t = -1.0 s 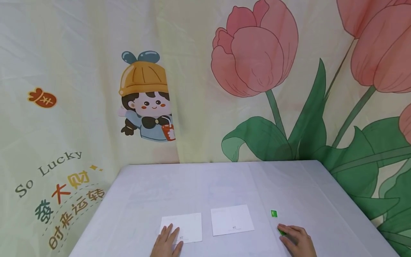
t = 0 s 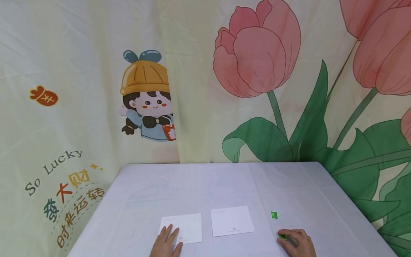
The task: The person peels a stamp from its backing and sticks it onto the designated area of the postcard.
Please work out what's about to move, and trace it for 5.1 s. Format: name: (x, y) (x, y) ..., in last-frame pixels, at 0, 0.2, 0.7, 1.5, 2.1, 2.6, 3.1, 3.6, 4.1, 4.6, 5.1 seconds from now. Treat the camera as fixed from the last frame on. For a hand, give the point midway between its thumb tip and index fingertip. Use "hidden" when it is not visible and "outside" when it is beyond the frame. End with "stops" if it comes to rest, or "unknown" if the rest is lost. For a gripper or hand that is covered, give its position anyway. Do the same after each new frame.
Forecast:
small green stamp: (283, 236) (282, 236) (282, 238) hidden hidden hidden (279, 238) (270, 230) (257, 229) (244, 231) (236, 236)
left hand: (170, 234) (171, 235) (170, 234) (171, 236) (173, 235) (186, 240) (200, 240) (201, 231) (214, 228) (225, 232) (224, 237)
right hand: (265, 233) (265, 233) (265, 234) (265, 236) (267, 234) (268, 231) (266, 227) (258, 219) (246, 217) (231, 220) (223, 224)

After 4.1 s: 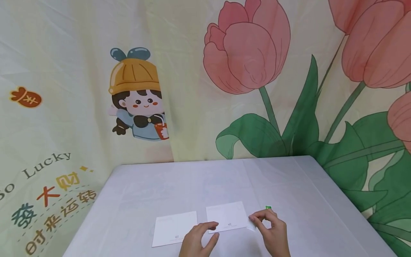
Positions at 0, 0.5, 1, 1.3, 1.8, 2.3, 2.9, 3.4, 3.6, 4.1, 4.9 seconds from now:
small green stamp: (251, 225) (237, 228) (229, 233) (229, 233) (227, 232) (225, 229) (225, 229) (225, 229) (225, 229) stops
left hand: (209, 226) (219, 230) (218, 235) (217, 234) (215, 234) (213, 231) stops
right hand: (240, 213) (225, 217) (216, 221) (216, 222) (219, 220) (219, 223) (217, 223) (218, 224) (218, 223) (216, 222) (212, 228)

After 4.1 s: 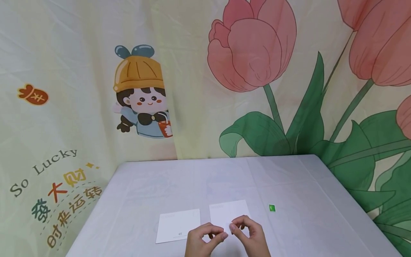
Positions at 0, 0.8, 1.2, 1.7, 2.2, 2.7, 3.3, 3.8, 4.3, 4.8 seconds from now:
white stamp backing paper: hidden hidden hidden hidden hidden hidden (227, 225) (229, 224) (234, 220) (243, 219)
right hand: (219, 220) (215, 226) (214, 227) (216, 221) (216, 222) (215, 222) (218, 219) (221, 216) (227, 215) (237, 214)

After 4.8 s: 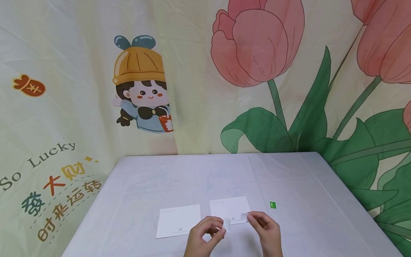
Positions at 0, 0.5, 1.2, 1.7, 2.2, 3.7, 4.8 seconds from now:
white stamp backing paper: (244, 216) (268, 211) (277, 218) (279, 224) (279, 225) (279, 224) hidden
right hand: (238, 211) (261, 206) (269, 213) (271, 220) (272, 221) (273, 221) (242, 211)

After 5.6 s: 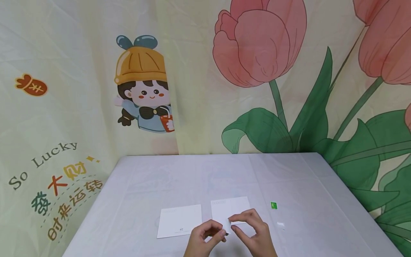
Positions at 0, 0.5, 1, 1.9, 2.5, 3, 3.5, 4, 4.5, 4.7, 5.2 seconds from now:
small green stamp: (227, 226) (227, 227) (228, 228) (226, 229) (224, 230) (217, 223) (206, 209) (198, 202) (198, 206) (197, 209) (196, 209)
left hand: (215, 227) (215, 227) (214, 225) (211, 221) (211, 221) (204, 214) (192, 203) (185, 196) (185, 201) (184, 203) (183, 204)
right hand: (221, 219) (222, 220) (221, 222) (219, 227) (217, 226) (210, 220) (198, 210) (191, 202) (190, 207) (189, 209) (190, 210)

